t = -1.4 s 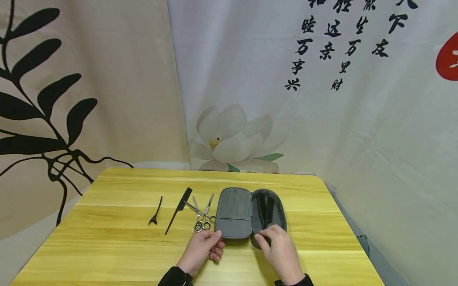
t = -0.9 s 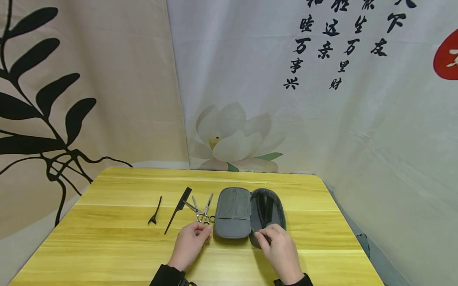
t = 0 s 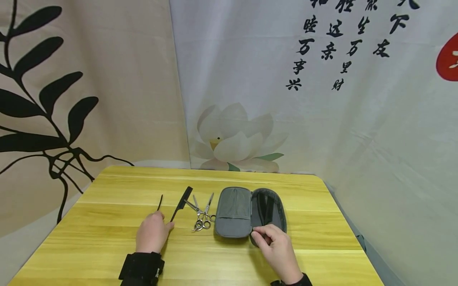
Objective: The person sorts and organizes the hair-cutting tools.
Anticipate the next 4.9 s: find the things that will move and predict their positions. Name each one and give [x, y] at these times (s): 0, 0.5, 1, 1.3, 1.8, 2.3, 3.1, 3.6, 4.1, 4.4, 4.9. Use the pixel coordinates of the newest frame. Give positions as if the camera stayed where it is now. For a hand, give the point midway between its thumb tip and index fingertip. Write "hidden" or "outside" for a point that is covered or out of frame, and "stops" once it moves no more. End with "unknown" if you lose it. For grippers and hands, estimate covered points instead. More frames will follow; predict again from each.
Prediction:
black rat-tail comb: [180, 206] [178, 205] [178, 206] [178, 206] [179, 194] [204, 192] [254, 222] [250, 219] [212, 229] [212, 231] [244, 209]
left hand: [166, 223] [162, 226] [164, 228] [164, 229] [165, 216] [198, 219] [237, 250] [234, 243] [220, 226] [219, 227] [212, 223]
right hand: [250, 232] [249, 233] [249, 233] [250, 234] [249, 234] [247, 235] [238, 248] [240, 246] [236, 245] [239, 243] [254, 229]

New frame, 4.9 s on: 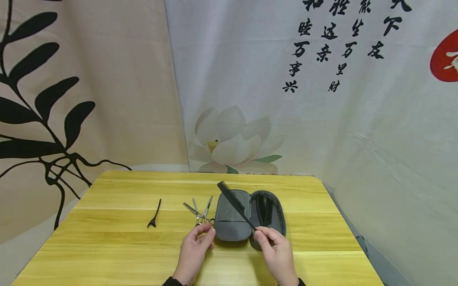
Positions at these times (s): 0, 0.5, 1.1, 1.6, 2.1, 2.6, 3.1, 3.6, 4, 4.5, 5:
black rat-tail comb: [242, 211] [263, 200] [278, 195] [268, 212] [267, 217] [263, 220] stops
left hand: [210, 227] [214, 234] [218, 237] stops
right hand: [252, 231] [266, 223] [284, 219] [280, 231] [279, 235] [269, 235] [270, 235] [268, 237] stops

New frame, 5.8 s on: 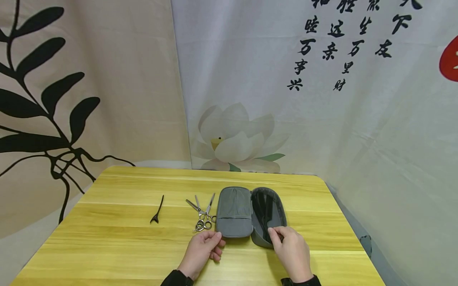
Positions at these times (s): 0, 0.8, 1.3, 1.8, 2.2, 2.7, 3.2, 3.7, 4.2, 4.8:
black hair clip: [158, 211] [158, 211] [158, 211] [160, 208] [160, 207] [160, 207] [202, 211] [233, 241] [232, 242] [231, 239]
left hand: [220, 235] [212, 231] [175, 211] [158, 214] [158, 215] [154, 216] [202, 219] [234, 245] [234, 247] [232, 242]
right hand: [267, 231] [263, 232] [257, 235] [258, 235] [256, 235] [253, 237] [249, 238] [238, 247] stops

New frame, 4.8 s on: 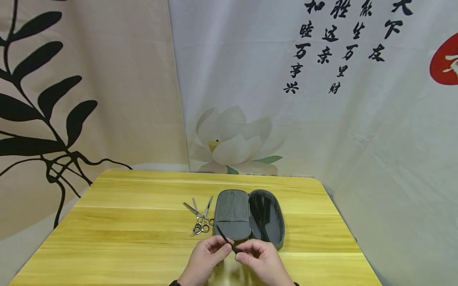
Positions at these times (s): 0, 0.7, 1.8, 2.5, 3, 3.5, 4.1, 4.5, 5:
black hair clip: [228, 241] [229, 241] [277, 218] [273, 227] stops
left hand: [230, 245] [225, 238] [211, 232] [213, 233] stops
right hand: [234, 252] [237, 247] [278, 223] [268, 234] [266, 238] [264, 239] stops

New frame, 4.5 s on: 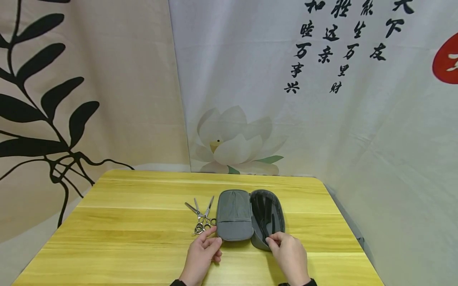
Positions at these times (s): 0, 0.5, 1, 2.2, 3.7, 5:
silver hair-cutting scissors: [200, 218] [200, 218] [200, 218] [199, 214] [199, 213] [253, 229]
left hand: [217, 233] [216, 233] [216, 233] [206, 233] [182, 220] [232, 236]
right hand: [265, 240] [262, 239] [259, 239] [254, 240] stops

